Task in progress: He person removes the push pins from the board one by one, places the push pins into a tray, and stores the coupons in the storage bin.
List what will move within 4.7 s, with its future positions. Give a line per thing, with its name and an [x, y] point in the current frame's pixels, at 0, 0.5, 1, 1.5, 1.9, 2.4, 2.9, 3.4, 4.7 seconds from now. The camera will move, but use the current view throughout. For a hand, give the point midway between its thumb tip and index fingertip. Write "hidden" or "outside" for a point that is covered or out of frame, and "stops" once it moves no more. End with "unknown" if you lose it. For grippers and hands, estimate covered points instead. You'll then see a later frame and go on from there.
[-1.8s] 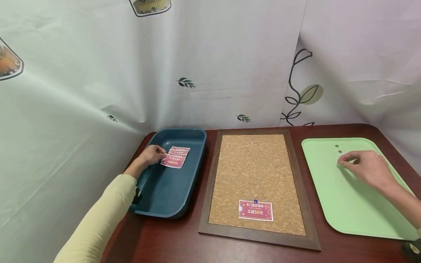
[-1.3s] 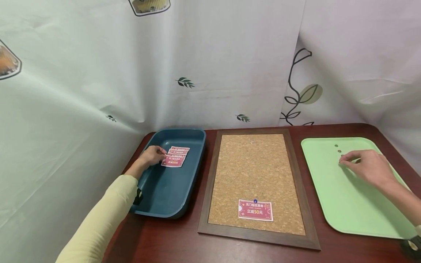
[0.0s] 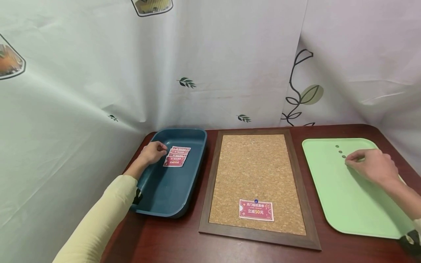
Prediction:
left hand: [161, 151] [159, 142] [166, 135] [183, 136] [196, 138] [211, 146] [225, 161] [236, 179] [242, 207]
right hand: [351, 161] [357, 146] [348, 135] [329, 134] [313, 140] [292, 151] [275, 168] [262, 186] [253, 206]

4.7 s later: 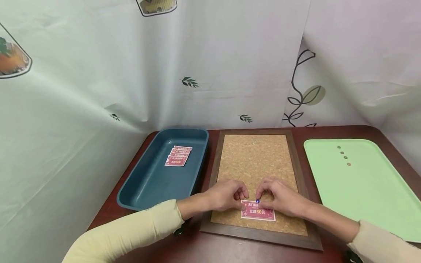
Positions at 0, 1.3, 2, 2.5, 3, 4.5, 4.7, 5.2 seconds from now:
pink coupon: [258, 210] [258, 210] [258, 210] [258, 210] [258, 211] [257, 210] [256, 208] [254, 203]
blue push pin: [258, 201] [258, 201] [257, 201] [257, 201] [257, 201] [258, 198] [260, 196] [264, 192]
left hand: [243, 206] [243, 208] [243, 207] [243, 208] [243, 207] [243, 203] [243, 201] [240, 195]
right hand: [255, 205] [256, 206] [255, 205] [256, 204] [256, 205] [259, 203] [259, 201] [263, 195]

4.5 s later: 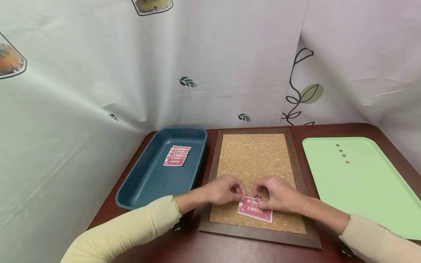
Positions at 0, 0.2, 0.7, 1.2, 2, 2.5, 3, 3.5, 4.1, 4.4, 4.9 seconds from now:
pink coupon: [255, 209] [255, 207] [252, 201] [243, 189] [210, 160] [191, 154] [181, 154] [175, 160] [172, 161] [173, 163] [171, 165]
blue push pin: [257, 197] [258, 195] [262, 190] [268, 183] [298, 167] [315, 165] [330, 168] [340, 169] [351, 172] stops
left hand: [242, 202] [241, 199] [239, 194] [230, 180] [198, 154] [179, 149] [169, 150] [163, 154] [160, 156] stops
right hand: [257, 202] [258, 200] [261, 194] [270, 185] [300, 170] [318, 168] [333, 171] [343, 171] [354, 174] stops

